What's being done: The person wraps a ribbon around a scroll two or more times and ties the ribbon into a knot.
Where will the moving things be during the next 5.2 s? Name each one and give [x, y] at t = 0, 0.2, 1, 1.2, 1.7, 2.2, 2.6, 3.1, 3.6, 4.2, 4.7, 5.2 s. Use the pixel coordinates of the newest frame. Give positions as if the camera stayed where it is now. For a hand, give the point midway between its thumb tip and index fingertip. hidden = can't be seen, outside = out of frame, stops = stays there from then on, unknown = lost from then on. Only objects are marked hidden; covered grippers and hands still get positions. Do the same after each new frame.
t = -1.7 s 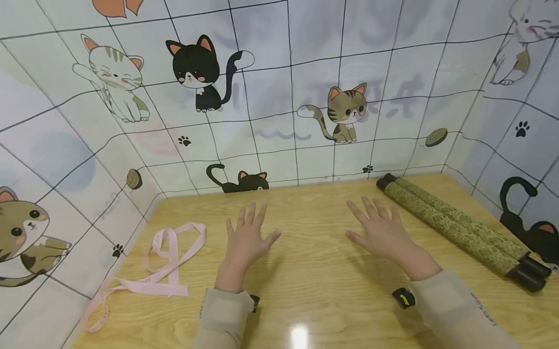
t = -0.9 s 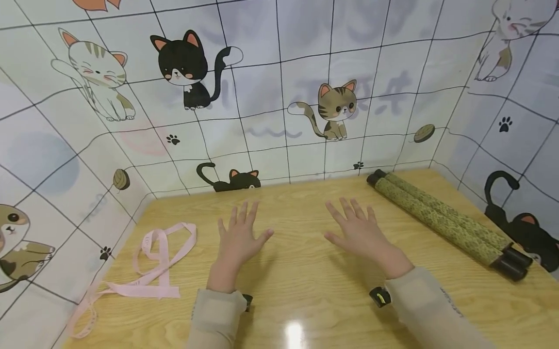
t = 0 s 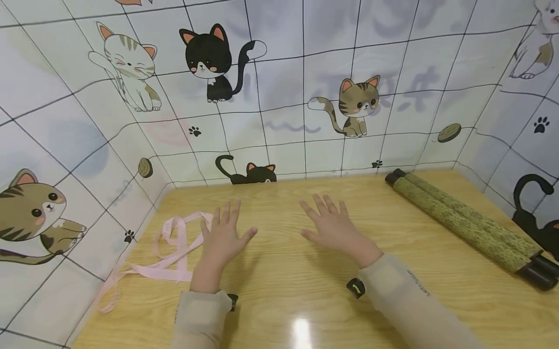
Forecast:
pink ribbon: [182, 250] [182, 250] [182, 250] [182, 250] [182, 250] [182, 250] [177, 228] [184, 221] [201, 219] [241, 226] [255, 224] [268, 225]
left hand: [251, 215] [242, 215] [206, 229] [204, 231] [201, 236] [206, 238] [208, 237] [218, 231] [231, 234] [236, 235] [235, 238] [235, 241]
right hand: [305, 217] [291, 216] unknown

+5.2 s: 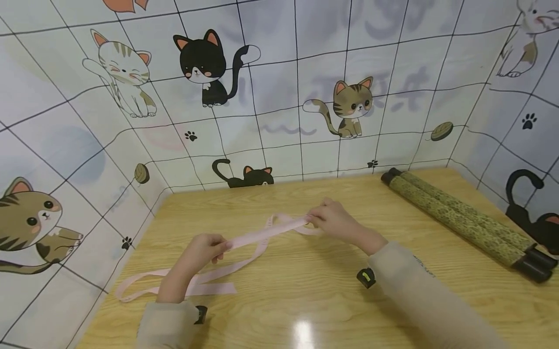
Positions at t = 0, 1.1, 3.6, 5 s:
pink ribbon: [266, 234] [296, 227] [313, 266] [316, 271]
left hand: [233, 248] [200, 254] [125, 278] [207, 222]
right hand: [311, 221] [398, 205] unknown

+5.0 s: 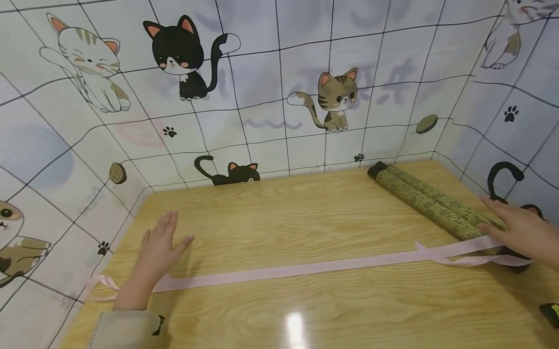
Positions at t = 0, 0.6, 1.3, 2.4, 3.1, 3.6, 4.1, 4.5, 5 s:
green patterned scroll: [441, 208] [441, 208] [441, 208] [441, 208] [442, 214] [439, 218] [431, 220] [428, 220] [424, 218]
left hand: [187, 222] [246, 213] [301, 209] [367, 210] [395, 219] [420, 232] [428, 231] stops
right hand: [486, 209] [460, 206] [451, 205] [454, 205] [466, 212] [458, 221] [447, 221] [445, 224] [440, 224]

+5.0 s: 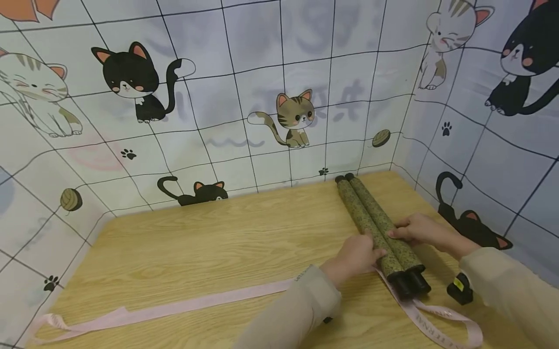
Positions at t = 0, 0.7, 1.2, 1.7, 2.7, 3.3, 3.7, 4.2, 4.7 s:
pink ribbon: [258, 291] [258, 291] [258, 291] [258, 291] [258, 291] [258, 291] [215, 292] [222, 270] [226, 261]
green patterned scroll: [376, 228] [352, 228] [322, 242] [293, 251] [270, 267] stops
left hand: [380, 238] [353, 242] [323, 256] [294, 267] [265, 284] [242, 286] [241, 281] [242, 265] [248, 258]
right hand: [394, 232] [368, 231] [338, 245] [308, 261] [285, 277] [309, 278] [310, 269] [306, 252] [303, 243]

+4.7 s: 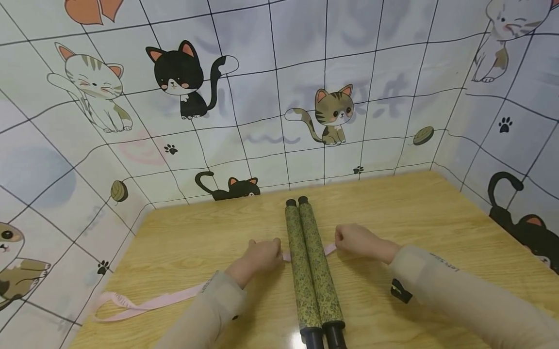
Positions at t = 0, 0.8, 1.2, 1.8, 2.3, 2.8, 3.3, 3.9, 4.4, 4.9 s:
pink ribbon: [287, 257] [329, 251] [330, 256] [337, 250] [342, 234] [333, 214] [320, 197] [309, 194] [305, 198] [319, 182]
left hand: [285, 256] [233, 249] [223, 230] [225, 207] [246, 177] [276, 160] [314, 164] [311, 157] [296, 146] [303, 148]
right hand: [341, 244] [372, 223] [389, 210] [393, 182] [379, 154] [340, 135] [313, 127] [315, 132] [316, 168] [307, 168]

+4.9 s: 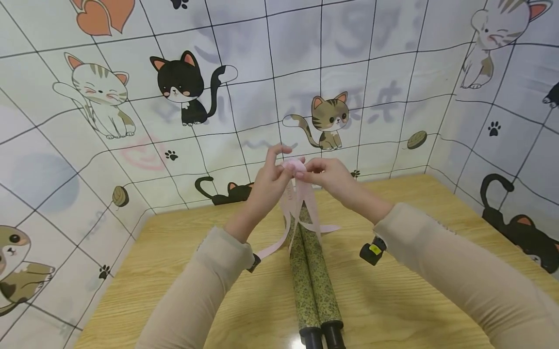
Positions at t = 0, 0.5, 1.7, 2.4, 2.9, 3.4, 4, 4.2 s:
pink ribbon: [300, 191] [303, 185] [309, 200] [309, 194] [303, 190] [298, 187] [287, 188] [290, 190]
left hand: [296, 156] [301, 168] [296, 205] [302, 195] [282, 188] [257, 185] [231, 181] [227, 183]
right hand: [301, 176] [305, 168] [314, 183] [316, 178] [332, 156] [349, 148] [378, 151] [386, 156]

